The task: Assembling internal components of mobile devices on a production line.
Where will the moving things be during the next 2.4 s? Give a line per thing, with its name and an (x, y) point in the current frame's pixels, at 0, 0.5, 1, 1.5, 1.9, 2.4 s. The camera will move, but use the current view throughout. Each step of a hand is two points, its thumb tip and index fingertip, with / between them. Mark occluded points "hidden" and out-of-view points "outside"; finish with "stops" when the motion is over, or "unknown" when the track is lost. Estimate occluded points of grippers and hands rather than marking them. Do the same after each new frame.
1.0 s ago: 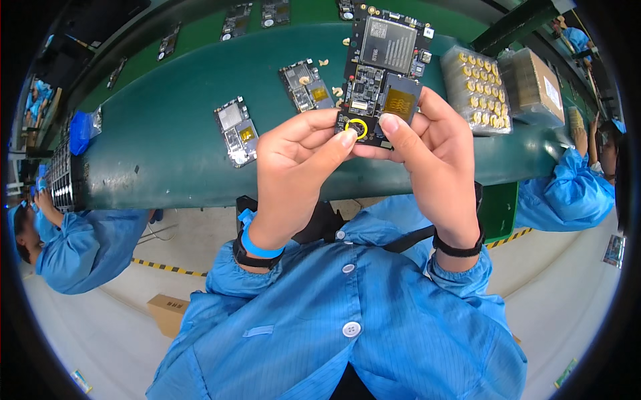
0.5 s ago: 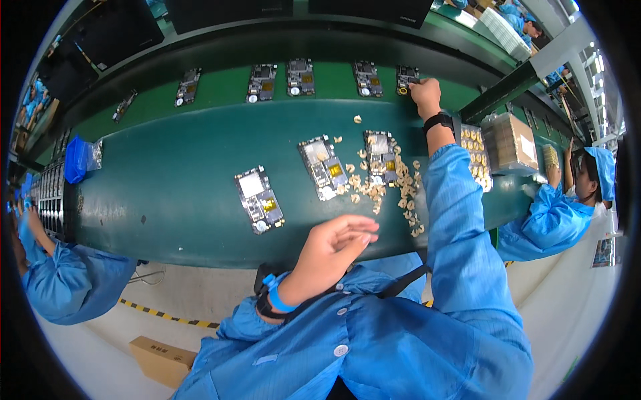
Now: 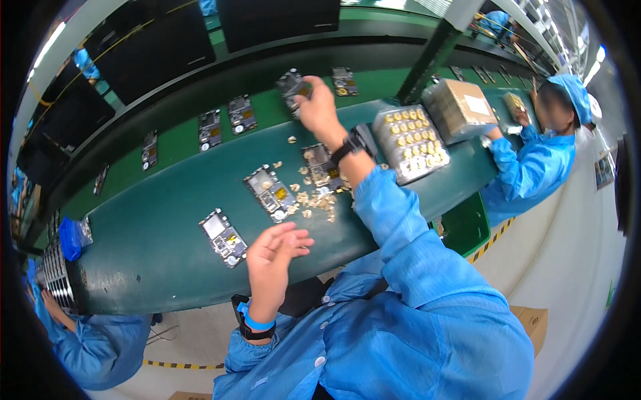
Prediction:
black circuit board with silver shield: (294, 92) (325, 189) (311, 204) (354, 196) (346, 198) (345, 199)
yellow-rimmed coin cell battery: hidden hidden (433, 160) (378, 225) (361, 232) (361, 233)
left hand: (295, 236)/(299, 224) (332, 223)/(330, 209) (318, 238)/(317, 227) (376, 236)/(372, 227) (356, 239)/(354, 229) (355, 238)/(353, 228)
right hand: (299, 101)/(308, 80) (405, 176)/(413, 160) (432, 165)/(431, 160) (388, 218)/(381, 216) (375, 234)/(377, 226) (371, 242)/(371, 234)

